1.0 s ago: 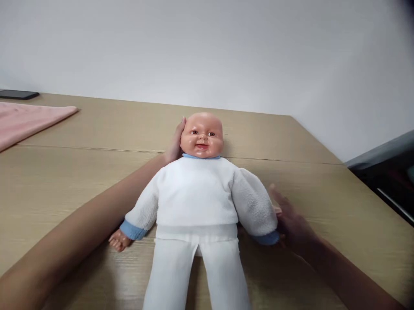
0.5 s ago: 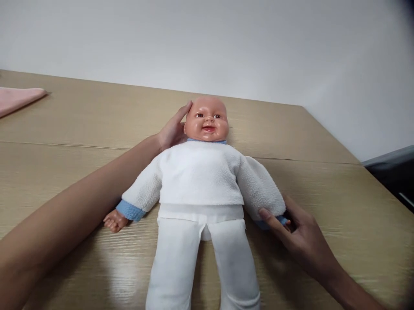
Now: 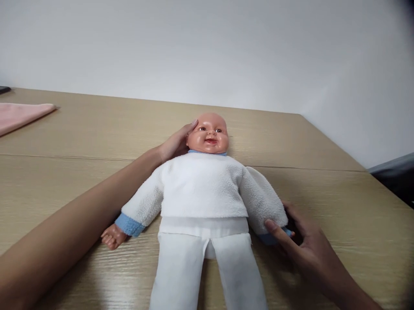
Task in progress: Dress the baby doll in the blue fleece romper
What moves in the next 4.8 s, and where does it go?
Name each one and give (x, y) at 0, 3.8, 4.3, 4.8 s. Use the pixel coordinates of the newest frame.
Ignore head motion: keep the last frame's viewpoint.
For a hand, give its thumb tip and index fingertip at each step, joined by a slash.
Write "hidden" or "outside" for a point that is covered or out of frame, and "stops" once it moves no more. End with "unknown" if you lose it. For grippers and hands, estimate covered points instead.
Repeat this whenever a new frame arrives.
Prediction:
right hand: (264, 219)/(263, 210) outside outside unknown

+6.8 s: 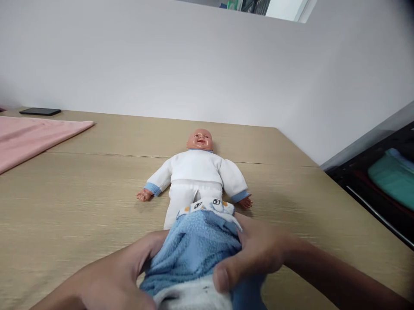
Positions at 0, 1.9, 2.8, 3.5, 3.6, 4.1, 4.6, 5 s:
blue fleece romper: (201, 257) (191, 306) (192, 272) (201, 249) (201, 247) (203, 249) (212, 247) (221, 242)

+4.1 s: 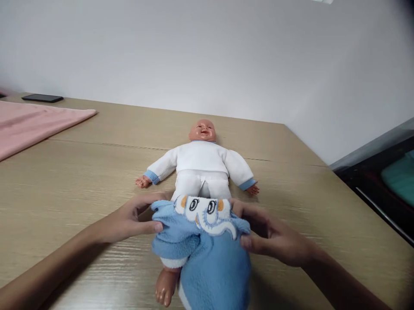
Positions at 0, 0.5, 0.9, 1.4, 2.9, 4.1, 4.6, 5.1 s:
blue fleece romper: (207, 245) (217, 244) (226, 240) (225, 249) (218, 237) (233, 256) (233, 249) (234, 247)
left hand: (165, 226)/(168, 216) (231, 238)/(223, 215) (230, 224)/(235, 216) (214, 262)/(217, 248) (214, 240)/(221, 226) (226, 239)/(225, 226) (228, 235)/(238, 210) unknown
right hand: (238, 244)/(237, 232) (226, 217)/(229, 214) (246, 220)/(230, 204) (240, 237)/(216, 213) (241, 243)/(236, 229) (256, 276)/(244, 231) (252, 267)/(252, 252) (243, 266)/(249, 266)

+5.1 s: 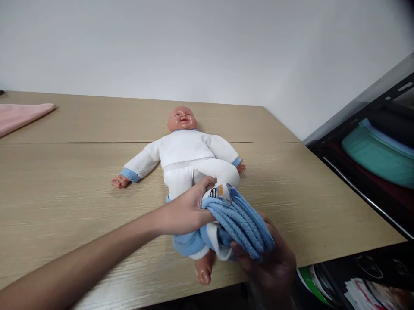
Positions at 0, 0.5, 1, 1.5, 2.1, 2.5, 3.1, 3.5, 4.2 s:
blue fleece romper: (224, 224) (226, 223) (222, 218) (224, 220) (219, 218) (222, 215) (217, 210) (210, 208) (198, 194)
right hand: (233, 238)/(237, 237) (246, 229)/(250, 231) (241, 219)/(242, 213) (239, 236)/(243, 231) (229, 232)/(236, 222) (241, 223)/(242, 210) (239, 208)/(226, 186) (245, 196)/(238, 195) (212, 153)/(213, 159)

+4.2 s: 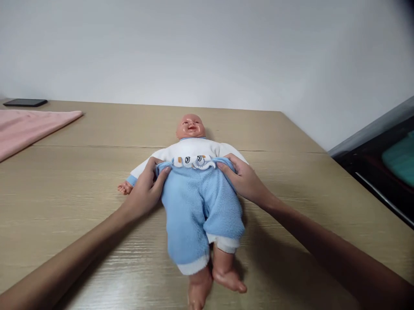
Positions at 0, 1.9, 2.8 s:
blue fleece romper: (201, 205) (198, 197) (200, 190)
left hand: (171, 168)/(168, 171) (174, 157)/(175, 163) (179, 153)/(178, 157)
right hand: (218, 163)/(219, 168) (244, 219)/(242, 217) (212, 155)/(219, 159)

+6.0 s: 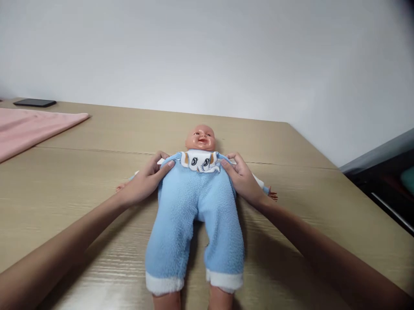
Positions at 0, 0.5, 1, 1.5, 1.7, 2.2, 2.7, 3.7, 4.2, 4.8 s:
baby doll in white top: (199, 182) (199, 182) (199, 182) (207, 172) (205, 171) (199, 174) (194, 172) (199, 172) stops
blue fleece romper: (197, 211) (196, 208) (197, 206) (185, 197) (178, 195) (180, 202) (191, 205) (202, 207) stops
left hand: (174, 163)/(173, 167) (172, 159)/(171, 166) (159, 153)/(159, 161) (153, 154)/(157, 156) (154, 158)/(158, 159) (148, 161)/(151, 158) (160, 142)/(161, 148) (179, 156)/(180, 150) (167, 167)/(168, 156) (170, 149)/(176, 156)
right hand: (220, 161)/(225, 164) (223, 162)/(225, 164) (216, 155)/(215, 152) (157, 161)/(148, 162) (154, 157)/(150, 158) (177, 152)/(165, 152) (161, 145)/(170, 151) (185, 147)/(189, 149) (194, 148)/(196, 148) (215, 165)/(215, 167)

